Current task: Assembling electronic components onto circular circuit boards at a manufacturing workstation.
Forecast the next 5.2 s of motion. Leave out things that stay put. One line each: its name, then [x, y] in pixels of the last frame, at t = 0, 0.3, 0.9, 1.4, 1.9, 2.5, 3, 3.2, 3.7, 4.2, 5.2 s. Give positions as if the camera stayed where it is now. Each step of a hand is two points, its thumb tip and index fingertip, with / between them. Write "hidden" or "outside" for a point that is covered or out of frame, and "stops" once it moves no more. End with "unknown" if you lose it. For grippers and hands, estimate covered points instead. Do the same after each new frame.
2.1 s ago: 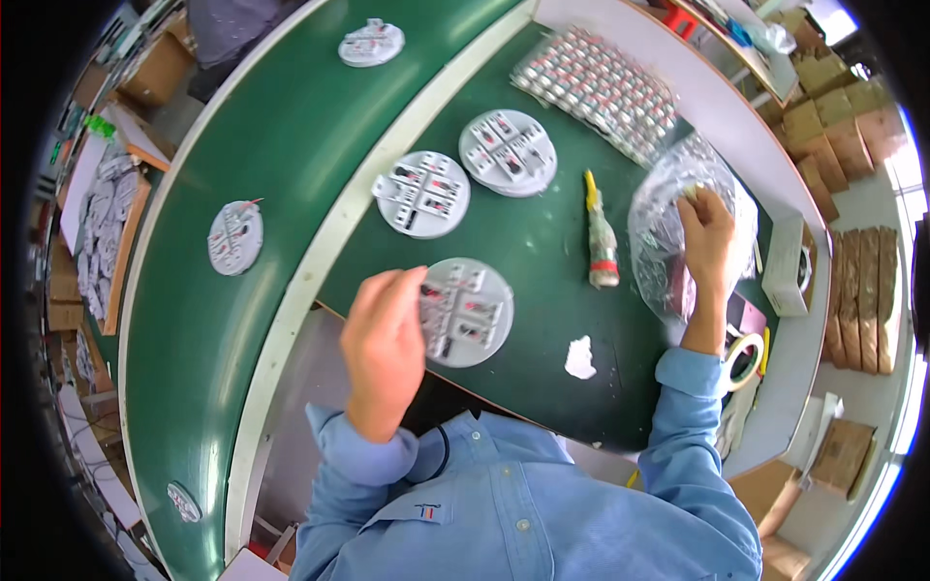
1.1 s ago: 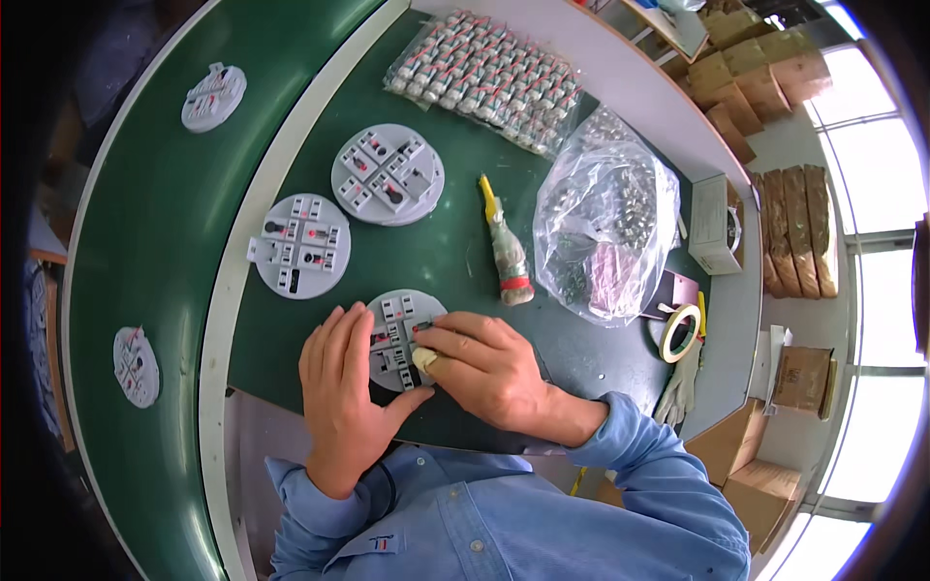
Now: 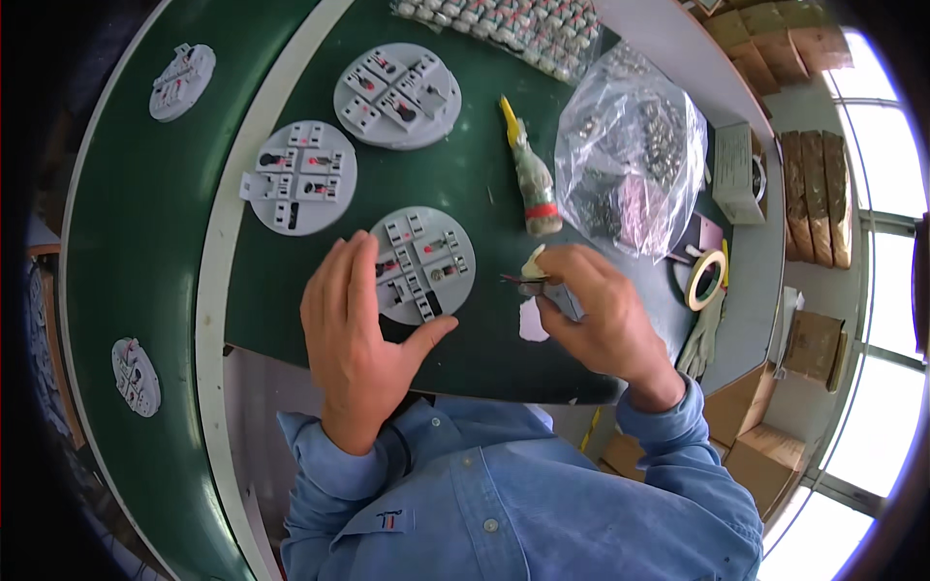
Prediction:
round gray plastic board: [421, 264] [423, 258] [425, 235] [415, 230] [419, 226] [422, 224] [438, 194] [438, 184] [449, 183] [458, 170] [492, 144]
taped tool with yellow tip: [530, 173] [530, 173] [530, 173] [530, 173] [530, 173] [531, 145] [461, 248] [456, 227] [512, 182] [573, 147] [544, 94]
small wired motor: [532, 285] [524, 286] [458, 281] [400, 277] [401, 279] [431, 201] [431, 201] [431, 201] [431, 201] [431, 201] hidden
left hand: [429, 319]/[369, 236] [427, 330]/[363, 228] [419, 297]/[363, 214] [414, 292]/[367, 209] [422, 287]/[367, 203] [421, 288]/[373, 198] [434, 262]/[386, 175] [434, 248]/[393, 164] [442, 246]/[407, 155] [448, 219]/[425, 136] [510, 169]/[502, 167]
right hand: [545, 299]/[536, 262] [531, 306]/[535, 280] [418, 303]/[397, 288] [422, 287]/[410, 271] [419, 289]/[408, 272] [541, 178]/[556, 145] [429, 256]/[426, 210] [433, 238]/[428, 186] [467, 202]/[483, 155] [546, 200]/[562, 166] [491, 192]/[507, 106]

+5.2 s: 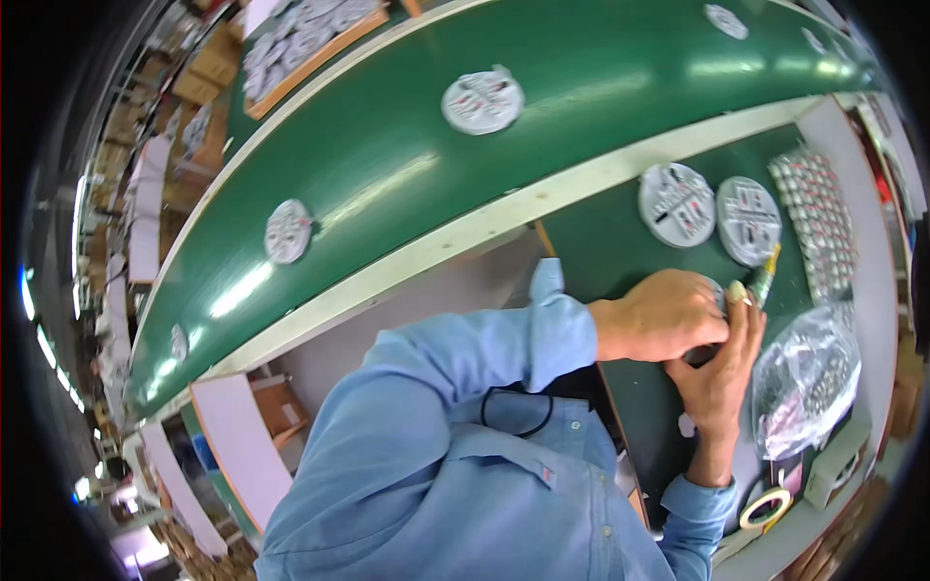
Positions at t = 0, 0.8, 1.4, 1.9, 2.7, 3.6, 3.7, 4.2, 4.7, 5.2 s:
round gray plastic board: [708, 312] [756, 351] [727, 326] [732, 328] [731, 320] [717, 278] [698, 190] [488, 84] [510, 101] [510, 101]
round gray plastic board: [482, 102] [482, 102] [482, 102] [482, 102] [482, 102] [482, 102] [482, 102] [482, 102] [369, 155] [593, 237]
left hand: [706, 344]/[701, 338] [685, 335]/[693, 301] [675, 290]/[670, 296] [673, 288]/[671, 296] [668, 280]/[669, 286] [678, 268]/[684, 270] [658, 220]/[659, 194] [516, 117]/[504, 89] [392, 126]/[393, 122] [512, 190]/[513, 187]
right hand: [677, 347]/[738, 290] [781, 388]/[809, 353] [802, 332]/[808, 337] [808, 337]/[812, 341] [800, 339]/[799, 341] [812, 361]/[816, 359] [813, 365]/[820, 359] [825, 340]/[829, 333] [836, 348]/[840, 344] [793, 348]/[801, 345]

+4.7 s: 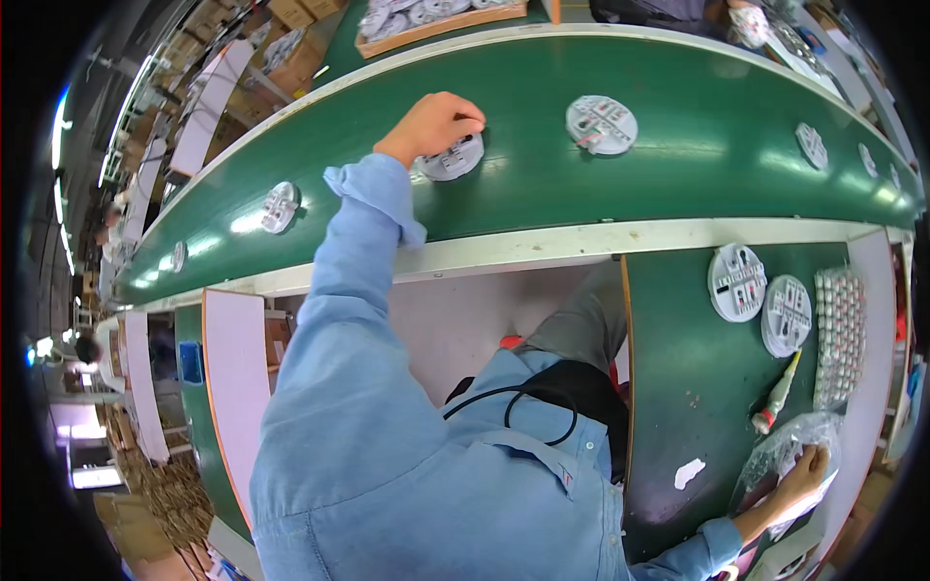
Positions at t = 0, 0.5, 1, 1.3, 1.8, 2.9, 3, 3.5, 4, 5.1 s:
round gray plastic board: [450, 151] [624, 293] [696, 373] [699, 377] [705, 371] [706, 363] [708, 363] [704, 364] [703, 364] [722, 360]
small wired motor: hidden hidden hidden hidden hidden hidden hidden hidden [833, 362] [680, 365]
left hand: [472, 128]/[472, 124] [584, 230]/[583, 228] [661, 351]/[670, 334] [651, 389]/[697, 342] [656, 389]/[697, 338] [665, 388]/[706, 333] [663, 391]/[706, 336] [657, 390]/[697, 336] [661, 390]/[697, 336] [664, 380]/[719, 321]
right hand: [816, 445]/[821, 442] [779, 436]/[786, 435] [783, 430]/[784, 436] [800, 447]/[803, 444] [784, 444]/[789, 445] [692, 393]/[706, 378] [693, 395]/[708, 379] [826, 353]/[833, 355] [823, 353]/[842, 352] [689, 381]/[703, 357]

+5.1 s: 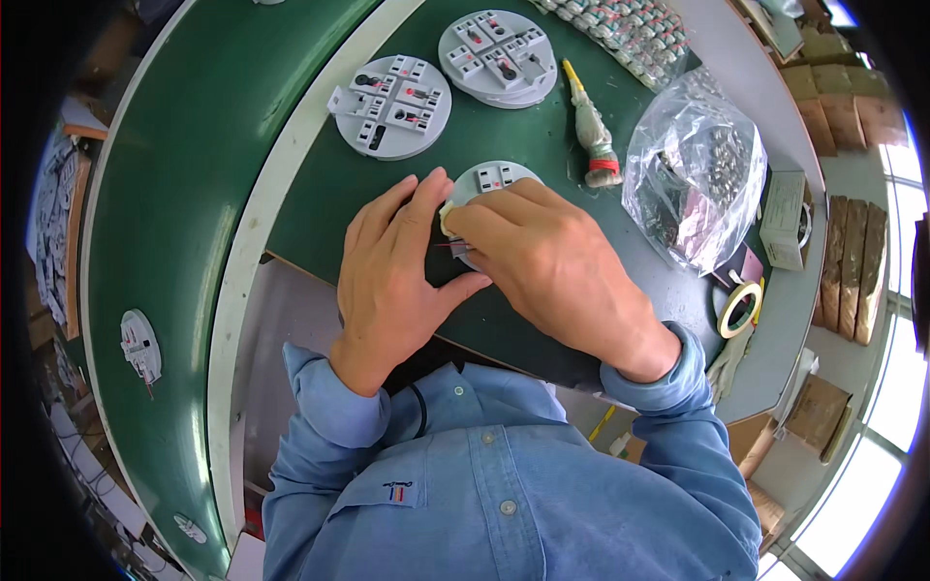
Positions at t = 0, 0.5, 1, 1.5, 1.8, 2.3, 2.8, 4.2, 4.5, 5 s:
taped tool with yellow tip: [590, 128] [590, 128] [590, 128] [640, 192] [512, 227] [577, 196] [597, 160] [571, 131] stops
clear plastic bag of metal parts: [696, 174] [696, 174] [696, 174] [696, 174] [696, 174] [696, 174] [696, 174] [679, 164] stops
small wired motor: [461, 247] [466, 244] [471, 226] [471, 226] [471, 226] [471, 226] [471, 226] hidden hidden hidden
left hand: [468, 269]/[441, 168] [471, 267]/[445, 172] [470, 265]/[444, 172] [471, 259]/[451, 169] [464, 256]/[442, 169] [453, 256]/[434, 176] [454, 251]/[433, 182] [512, 209]/[528, 190] [511, 212]/[528, 198] [503, 208]/[519, 191]
right hand: [484, 257]/[464, 226] [487, 257]/[460, 228] [571, 165]/[587, 138] [588, 196]/[603, 159] [480, 239]/[477, 192] [514, 215]/[541, 168] [548, 195]/[571, 159] [640, 145]/[651, 135] [642, 143]/[649, 129] [505, 252]/[521, 143]

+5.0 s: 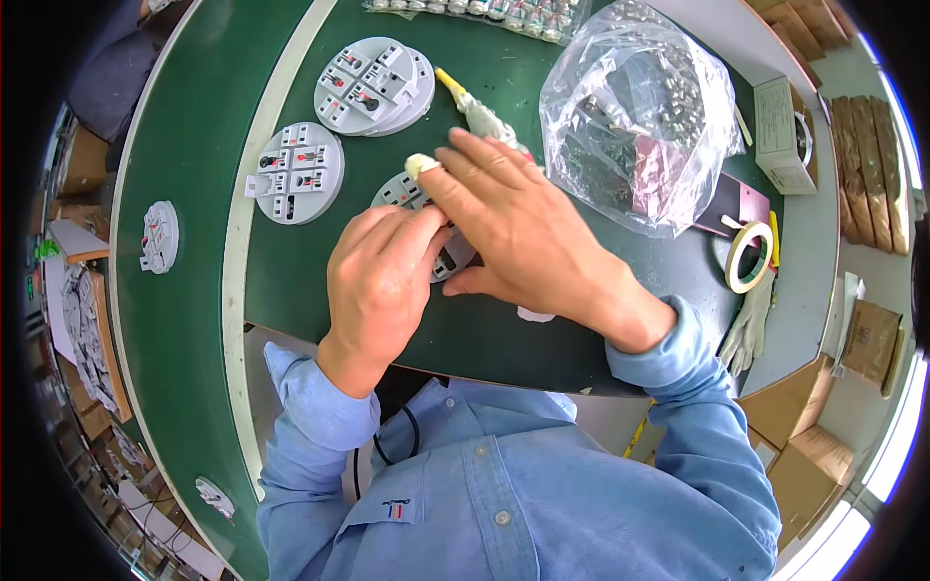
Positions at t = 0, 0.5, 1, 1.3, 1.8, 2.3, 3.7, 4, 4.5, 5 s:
round gray plastic board: [424, 225] [427, 225] [430, 245] [407, 276] [410, 263] [406, 257] [385, 264] [388, 260] [386, 265] [390, 272]
clear plastic bag of metal parts: [639, 119] [639, 119] [639, 119] [639, 119] [638, 107] [626, 99] [648, 112] [656, 112] stops
left hand: [438, 232]/[440, 214] [435, 233]/[443, 214] [413, 281]/[409, 244] [382, 250]/[380, 241] [375, 233]/[382, 232] [367, 227]/[380, 225] [365, 215]/[387, 220] [360, 212]/[386, 219] [355, 217]/[382, 220] [351, 225]/[379, 220]
right hand: [458, 269]/[425, 168] [453, 275]/[421, 163] [461, 274]/[433, 154] [627, 90]/[631, 78] [632, 103]/[644, 83] [643, 173]/[649, 143] [611, 79]/[620, 78] [631, 78]/[635, 76] [633, 73]/[637, 76] [618, 79]/[616, 78]

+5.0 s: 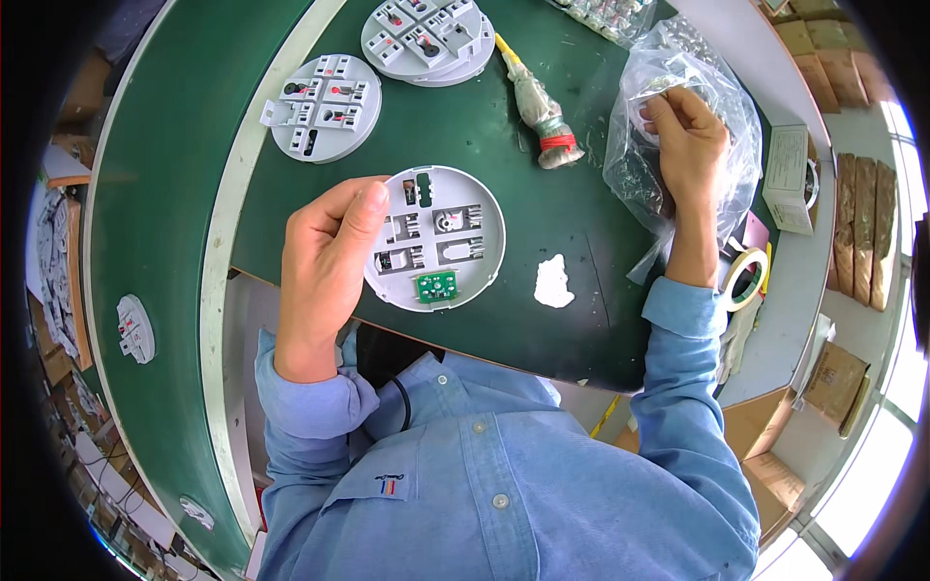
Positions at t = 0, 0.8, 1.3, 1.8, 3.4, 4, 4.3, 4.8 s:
round gray plastic board: [433, 238] [364, 227] [104, 234] stops
round gray plastic board: [135, 328] [135, 328] [135, 328] [149, 350] [450, 205] [445, 198] [448, 192] [447, 186]
small wired motor: hidden hidden hidden hidden hidden outside [563, 157] [548, 210]
left hand: [380, 186]/[403, 190] [373, 173]/[407, 162] [144, 222]/[120, 218] [127, 360]/[125, 353] [452, 261]/[406, 169] [451, 256]/[405, 163] [442, 252]/[404, 158] [425, 247]/[381, 143]
right hand: [652, 100]/[649, 99] [681, 115]/[683, 112] [668, 109]/[670, 115] [665, 117]/[668, 117] [556, 1]/outside outside [558, 167]/[558, 120] [531, 239]/[544, 192]

